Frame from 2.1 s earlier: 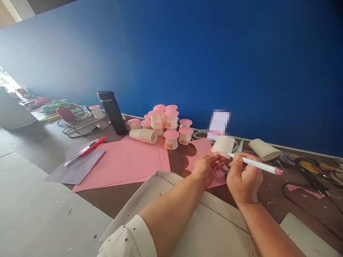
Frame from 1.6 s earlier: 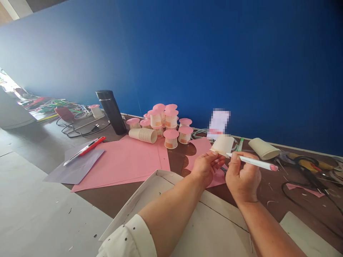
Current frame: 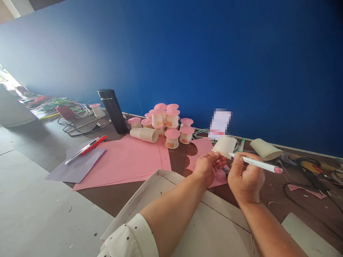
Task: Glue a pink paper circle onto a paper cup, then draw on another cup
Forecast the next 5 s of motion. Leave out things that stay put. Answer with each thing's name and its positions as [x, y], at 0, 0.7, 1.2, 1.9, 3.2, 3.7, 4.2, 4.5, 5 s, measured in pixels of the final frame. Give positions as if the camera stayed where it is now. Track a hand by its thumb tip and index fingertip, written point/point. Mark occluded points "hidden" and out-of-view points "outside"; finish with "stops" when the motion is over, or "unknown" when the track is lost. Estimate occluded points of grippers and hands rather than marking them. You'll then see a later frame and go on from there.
white marker with pink end: [257, 163] [253, 161] [251, 161] [255, 162] hidden [255, 162] [251, 161] stops

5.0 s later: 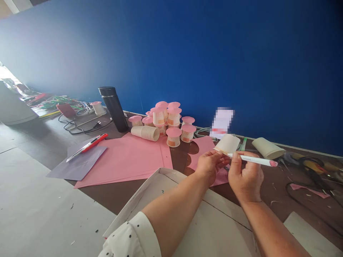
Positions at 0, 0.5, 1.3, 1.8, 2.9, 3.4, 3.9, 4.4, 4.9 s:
white marker with pink end: [253, 159] [254, 160] [255, 160] [254, 160] [254, 160] [258, 161] [242, 162] [234, 161] [236, 160]
left hand: [225, 150]/[223, 153] [223, 151]/[223, 153] [220, 150]/[221, 152] [221, 150]/[221, 152] [221, 150]/[221, 152] [218, 150]/[220, 150] [212, 146]/[214, 148] [213, 148]/[214, 148] [214, 150]/[216, 150]
right hand: [235, 155]/[236, 153] [236, 155]/[237, 153] [237, 154]/[237, 152] [236, 154]/[237, 153] [236, 154]/[236, 153] [241, 153]/[241, 150] [229, 156]/[238, 150] stops

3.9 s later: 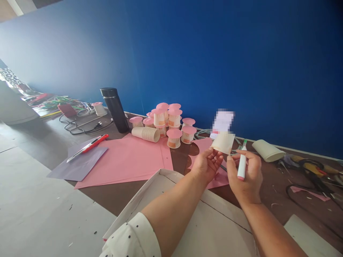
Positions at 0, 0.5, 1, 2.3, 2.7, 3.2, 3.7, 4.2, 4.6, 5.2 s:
white marker with pink end: [242, 164] [235, 163] [237, 162] [249, 164] [245, 164] [245, 164] [249, 166] stops
left hand: [213, 148]/[215, 149] [213, 150]/[215, 150] [215, 151]/[217, 151] [216, 149]/[218, 149] [221, 150]/[221, 151] [222, 150]/[222, 152] [222, 150]/[222, 152] [224, 150]/[225, 153] [223, 150]/[223, 152] [220, 151]/[221, 153]
right hand: [230, 158]/[238, 152] [225, 159]/[231, 152] [228, 159]/[233, 151] [236, 157]/[236, 150] [230, 157]/[233, 155] stops

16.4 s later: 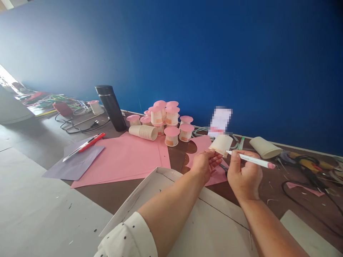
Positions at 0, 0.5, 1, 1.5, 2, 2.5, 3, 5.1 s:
white paper cup: [221, 144] [221, 144] [221, 145] [222, 144] [224, 143] [224, 145] [223, 138] [239, 153]
white marker with pink end: [251, 159] [248, 159] [252, 160] [247, 159] [248, 159] [249, 160] [253, 160] [267, 163]
left hand: [214, 149]/[215, 151] [214, 149]/[216, 151] [215, 150]/[217, 151] [218, 150]/[218, 152] [222, 150]/[223, 153] [224, 151]/[223, 155] [223, 151]/[225, 151] [239, 161]/[240, 167]
right hand: [234, 152]/[235, 152] [231, 153]/[234, 153] [234, 154]/[235, 153] [232, 154]/[233, 154] [231, 154]/[234, 153] [232, 153]/[233, 152] [242, 148]/[246, 147] [257, 148]/[247, 144]

